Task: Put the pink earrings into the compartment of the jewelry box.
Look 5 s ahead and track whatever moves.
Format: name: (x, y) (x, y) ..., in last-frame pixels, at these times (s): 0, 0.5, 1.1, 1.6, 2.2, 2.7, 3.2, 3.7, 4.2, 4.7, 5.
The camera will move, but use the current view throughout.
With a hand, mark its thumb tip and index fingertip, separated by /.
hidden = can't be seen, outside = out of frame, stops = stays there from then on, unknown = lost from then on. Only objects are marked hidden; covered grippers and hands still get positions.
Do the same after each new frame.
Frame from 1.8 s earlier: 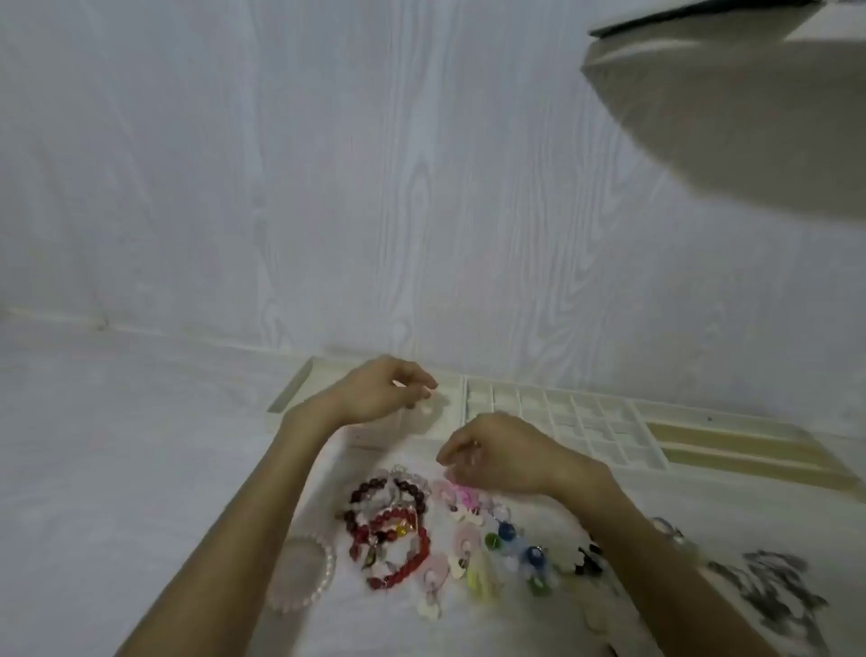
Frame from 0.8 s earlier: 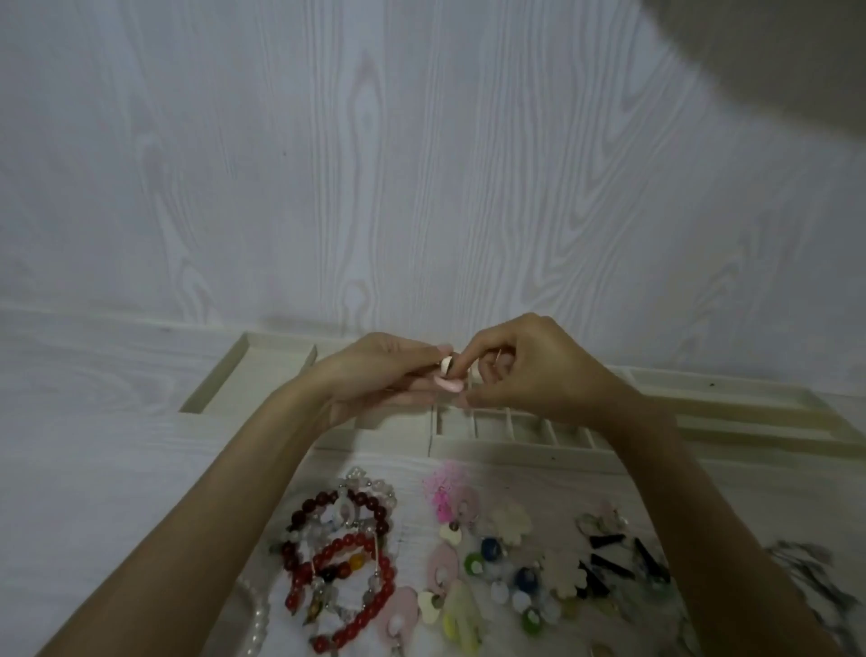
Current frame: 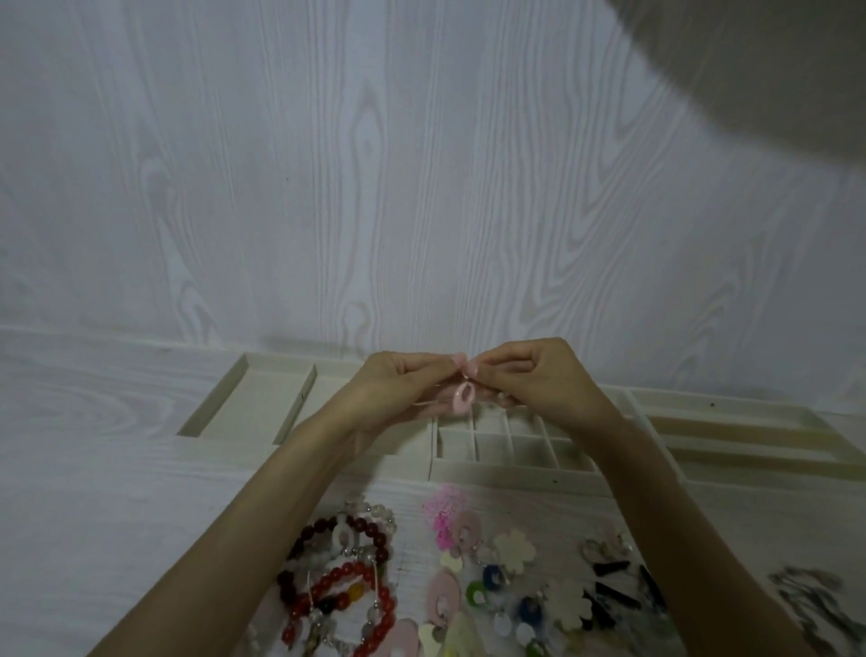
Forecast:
pink oval earring with cream heart: (464, 392) (457, 356) (454, 378) (456, 387) stops
pink oval earring with cream heart: (461, 538) (461, 538) (461, 538) (461, 538) (461, 538) (445, 505) (427, 470) (466, 339) (454, 366) (457, 387) (457, 387)
left hand: (466, 362)/(474, 364) (463, 372)/(462, 346) (455, 374)/(456, 374) (461, 377)/(452, 366) (449, 366)/(445, 367) (436, 504)/(450, 513) (408, 517)/(453, 456) (470, 346)/(487, 338) (462, 370)/(452, 361) (455, 378)/(452, 374) (455, 375)/(456, 370)
right hand: (467, 368)/(466, 367) (455, 337)/(458, 340) (462, 365)/(465, 367) (453, 380)/(457, 375) (463, 361)/(459, 360) (455, 579)/(437, 553) (445, 465)/(434, 480) (481, 328)/(461, 328) (464, 361)/(468, 351) (459, 385)/(460, 374) (455, 387)/(456, 372)

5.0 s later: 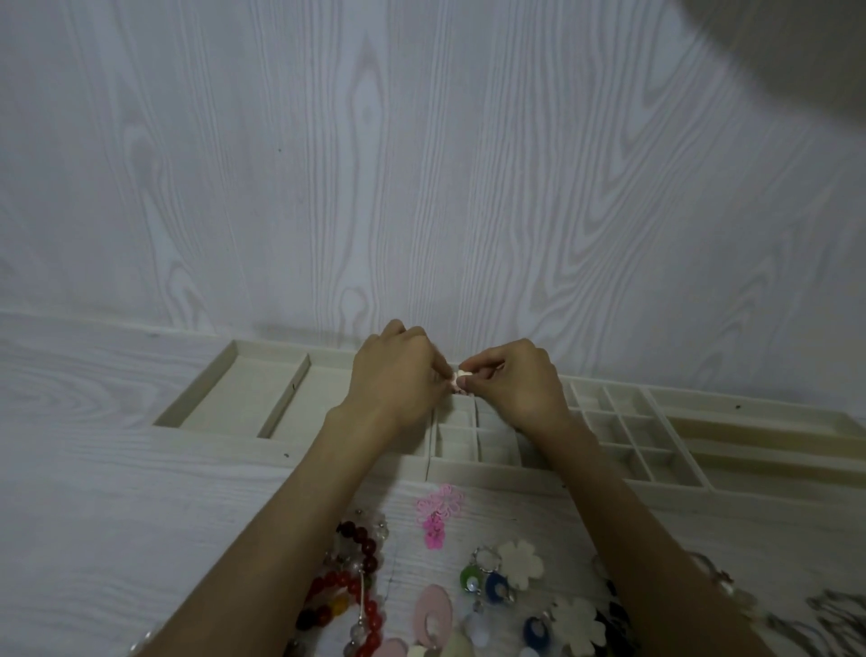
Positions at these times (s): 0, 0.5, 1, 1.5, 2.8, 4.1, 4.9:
pink oval earring with cream heart: (432, 619) (432, 619) (432, 619) (432, 619) (428, 625) (452, 402) (458, 391)
left hand: (458, 367)/(459, 362) (440, 347)/(458, 348) (466, 379)/(456, 369) (467, 379)/(459, 372) (412, 489)/(444, 491) (443, 383)/(463, 393) (467, 390)/(451, 389)
right hand: (458, 380)/(460, 365) (465, 373)/(465, 370) (484, 371)/(463, 368) (505, 370)/(462, 371) (433, 602)/(409, 592) (469, 404)/(464, 382) (462, 381)/(468, 376)

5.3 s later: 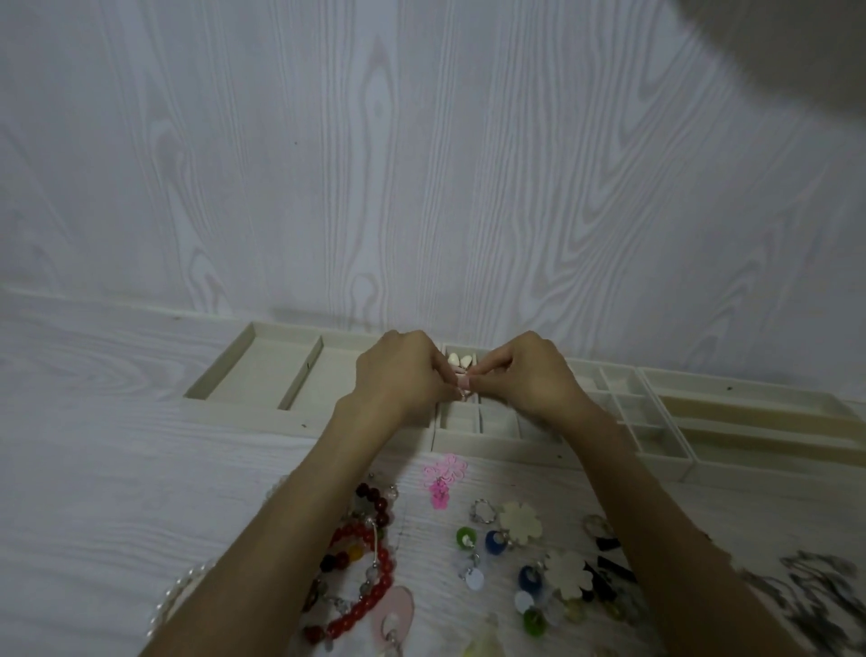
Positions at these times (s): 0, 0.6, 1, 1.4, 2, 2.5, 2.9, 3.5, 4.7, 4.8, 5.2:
pink oval earring with cream heart: (392, 620) (392, 620) (392, 620) (392, 620) (372, 576) (453, 372) (465, 352) (463, 377) (450, 382) stops
left hand: (471, 383)/(460, 373) (468, 381)/(458, 393) (462, 380)/(461, 393) (405, 426)/(428, 428) (367, 620)/(423, 560) (465, 377)/(465, 377) (472, 356)/(480, 360) (467, 378)/(464, 365) (436, 358)/(451, 357) (443, 363)/(451, 359) (450, 373)/(448, 364)
right hand: (460, 378)/(465, 372) (459, 379)/(463, 375) (470, 368)/(466, 371) (466, 462)/(453, 459) (382, 629)/(372, 615) (454, 378)/(456, 364) (465, 342)/(470, 339) (466, 373)/(471, 369) (493, 367)/(448, 362) (486, 375)/(447, 364) (492, 360)/(449, 363)

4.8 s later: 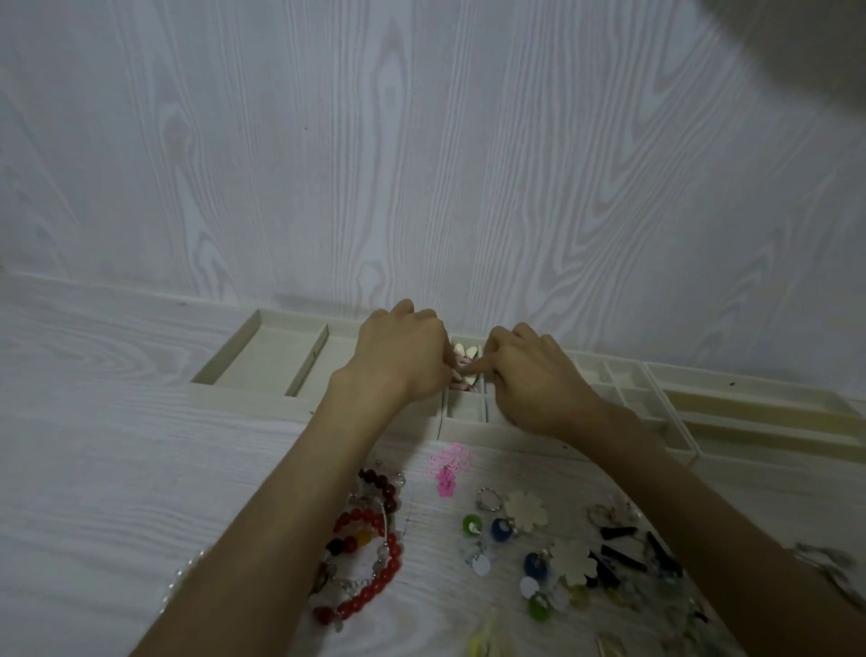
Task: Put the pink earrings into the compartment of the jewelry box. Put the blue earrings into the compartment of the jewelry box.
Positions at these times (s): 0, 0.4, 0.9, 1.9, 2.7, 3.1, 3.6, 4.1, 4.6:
blue earring with white flower: (517, 517) (517, 517) (517, 517) (517, 517) (517, 517) (510, 515) (554, 482) (554, 478) (557, 469)
left hand: (451, 353)/(458, 350) (457, 363)/(456, 354) (469, 384)/(456, 370) (468, 369)/(464, 352) (463, 455)/(484, 453) (501, 530)/(510, 494) (544, 458)/(545, 443) (561, 428)/(558, 439) (572, 416)/(565, 420)
right hand: (493, 366)/(454, 355) (500, 351)/(457, 353) (498, 360)/(455, 364) (503, 355)/(463, 359) (529, 506)/(509, 480) (507, 507)/(500, 503) (555, 459)/(541, 467) (566, 491)/(555, 475) (629, 470)/(617, 432)

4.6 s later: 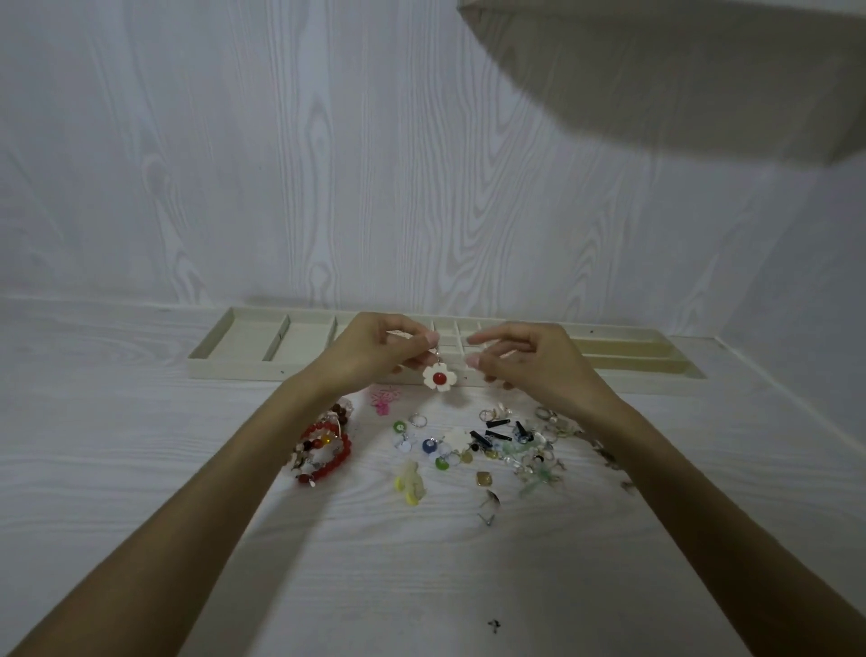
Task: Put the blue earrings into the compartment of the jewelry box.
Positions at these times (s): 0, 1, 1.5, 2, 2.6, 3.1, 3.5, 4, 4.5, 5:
blue earring with white flower: (438, 373) (424, 296) (425, 316) (422, 329) stops
blue earring with white flower: (448, 442) (448, 442) (448, 442) (448, 442) (448, 442) (448, 442) (448, 442) (448, 442) (428, 381) (416, 309)
left hand: (438, 335)/(440, 342) (431, 312)/(428, 307) (422, 315)/(422, 311) (420, 317)/(414, 313) (420, 326)/(404, 317) (410, 316)/(417, 322) (404, 317)/(418, 313) (426, 417)/(433, 433) (429, 362)/(434, 384) (417, 292)/(426, 312)
right hand: (467, 359)/(465, 342) (421, 284)/(429, 273) (427, 306)/(434, 296) (420, 326)/(423, 318) (424, 321)/(425, 319) (448, 308)/(419, 313) (447, 314)/(425, 319) (445, 441)/(444, 422) (422, 395)/(419, 382) (421, 300)/(422, 292)

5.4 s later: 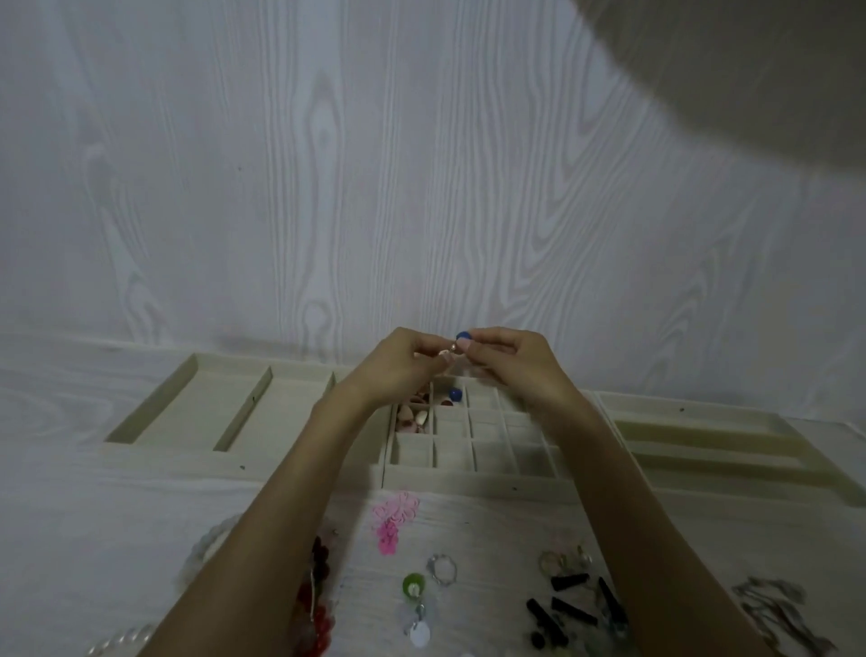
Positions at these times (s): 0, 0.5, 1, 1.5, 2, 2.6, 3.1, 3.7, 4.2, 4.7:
blue earring with white flower: (455, 348) (455, 384) (456, 384) (446, 394) stops
left hand: (452, 352)/(466, 349) (457, 392)/(454, 391) (456, 384)/(449, 384) (409, 363)/(435, 360) (441, 368)/(446, 371) (444, 372)/(423, 380) (443, 397)/(442, 389) (448, 363)/(425, 390) (451, 381)/(463, 367) (452, 373)/(445, 371)
right hand: (461, 342)/(459, 336) (456, 373)/(454, 358) (456, 380)/(456, 369) (448, 376)/(444, 365) (449, 376)/(446, 370) (473, 386)/(444, 385) (485, 389)/(446, 386) (453, 384)/(447, 384) (458, 377)/(451, 380) (485, 374)/(460, 365)

